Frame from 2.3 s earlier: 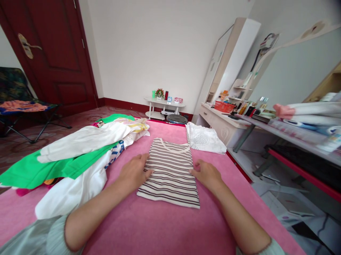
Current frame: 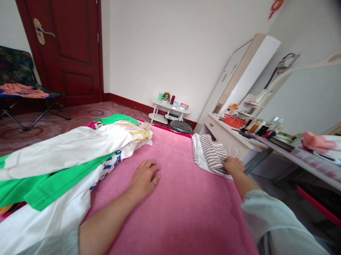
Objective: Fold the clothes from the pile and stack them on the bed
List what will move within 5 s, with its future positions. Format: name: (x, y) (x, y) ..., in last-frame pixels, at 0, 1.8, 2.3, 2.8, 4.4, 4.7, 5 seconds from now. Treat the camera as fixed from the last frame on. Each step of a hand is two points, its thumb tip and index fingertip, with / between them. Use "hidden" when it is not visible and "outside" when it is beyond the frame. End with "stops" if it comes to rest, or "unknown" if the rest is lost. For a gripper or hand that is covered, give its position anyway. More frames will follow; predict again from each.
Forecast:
white T-shirt with pastel print: (83, 145) (83, 145) (86, 147) (142, 211) (200, 202) (213, 220) (186, 218)

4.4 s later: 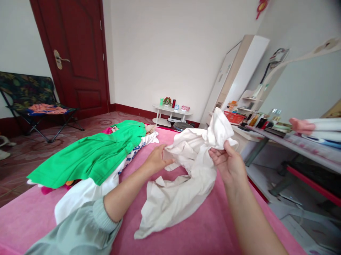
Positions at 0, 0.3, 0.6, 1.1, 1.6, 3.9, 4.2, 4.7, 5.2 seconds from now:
white T-shirt with pastel print: (194, 166) (199, 167) (186, 176) (170, 188) (180, 173) (168, 186) (168, 194) (178, 184) (175, 178)
left hand: (173, 158)/(170, 146) (176, 165)/(178, 157) unknown
right hand: (224, 139)/(220, 142) (232, 138)/(227, 134) unknown

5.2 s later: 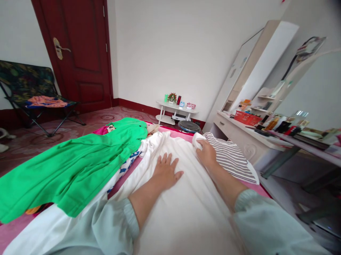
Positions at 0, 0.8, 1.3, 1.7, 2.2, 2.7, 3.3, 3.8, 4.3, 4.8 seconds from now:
white T-shirt with pastel print: (181, 195) (183, 197) (188, 195) (187, 195) (188, 193) (188, 195) (180, 194) (182, 190) (184, 203) (182, 203)
left hand: (183, 171)/(177, 158) (182, 170)/(175, 158) (182, 170)/(177, 159) (182, 170)/(177, 159) (181, 171)/(180, 160) (183, 172)/(183, 164) (184, 170)/(181, 159) (177, 152)/(173, 144) (162, 200)/(164, 179) unknown
right hand: (198, 151)/(195, 145) (193, 149)/(193, 149) (251, 159)/(248, 156) (215, 148)/(217, 139) (231, 144)/(231, 142) (219, 145)/(214, 141) (199, 149)/(200, 149) (204, 148)/(205, 140) (245, 212)/(237, 203) outside/(268, 244)

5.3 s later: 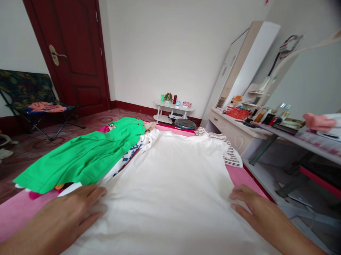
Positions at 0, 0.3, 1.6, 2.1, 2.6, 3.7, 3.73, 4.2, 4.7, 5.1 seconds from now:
white T-shirt with pastel print: (172, 186) (167, 185) (177, 172) (184, 175) (183, 174) (181, 174) (181, 174) (179, 175) (176, 173) (184, 174)
left hand: (100, 208)/(106, 197) (89, 214)/(79, 217) (154, 232)/(150, 234) (177, 172)/(175, 171) (172, 162)/(169, 153) (167, 159)/(164, 147) (166, 158)/(162, 147) (168, 160)/(169, 163) (164, 159)/(169, 152) (162, 158)/(166, 157)
right hand: (233, 206)/(231, 206) (192, 173)/(190, 175) (186, 133)/(186, 131) (186, 144)/(186, 142) (193, 137)/(190, 133) (178, 138)/(180, 136) (180, 137)/(180, 135) (164, 137)/(166, 133) unknown

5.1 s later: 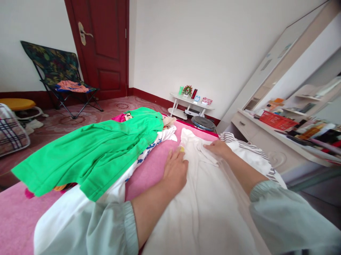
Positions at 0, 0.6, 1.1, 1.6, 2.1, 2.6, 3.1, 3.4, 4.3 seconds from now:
white T-shirt with pastel print: (207, 193) (208, 194) (207, 193) (209, 205) (209, 232) (215, 250) (216, 248) (217, 241) (218, 251)
left hand: (183, 168)/(187, 166) (190, 170)/(188, 162) (192, 173)/(192, 174) (194, 179)/(199, 176) (178, 226)/(189, 200) outside outside outside unknown
right hand: (204, 144)/(209, 146) (223, 144)/(220, 149) (219, 146)/(218, 143) (214, 167)/(209, 161) (207, 168)/(206, 156) (204, 169)/(198, 162) (209, 168)/(202, 164) (208, 171)/(201, 166) (209, 170)/(202, 166)

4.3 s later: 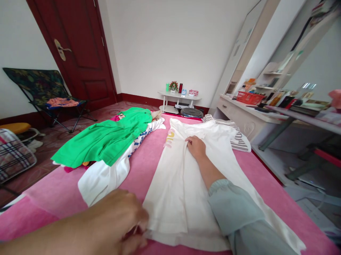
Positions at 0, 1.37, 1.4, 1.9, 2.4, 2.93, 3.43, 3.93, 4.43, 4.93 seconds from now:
white T-shirt with pastel print: (192, 178) (195, 174) (195, 174) (200, 172) (196, 175) (198, 182) (197, 179) (184, 172) (185, 165) (188, 164)
left hand: (144, 241)/(140, 244) (187, 144)/(186, 137) (187, 145)/(186, 138) (187, 145)/(186, 138) (184, 135)/(180, 128) (190, 141)/(183, 127) (190, 130)/(190, 129) (180, 121)/(182, 120) (176, 130)/(175, 130) (193, 152)/(200, 153)
right hand: (190, 142)/(186, 141) (199, 140)/(197, 136) (199, 140)/(197, 137) (228, 132)/(237, 133) (214, 124)/(216, 116) (262, 217)/(254, 194) (256, 214)/(259, 223) unknown

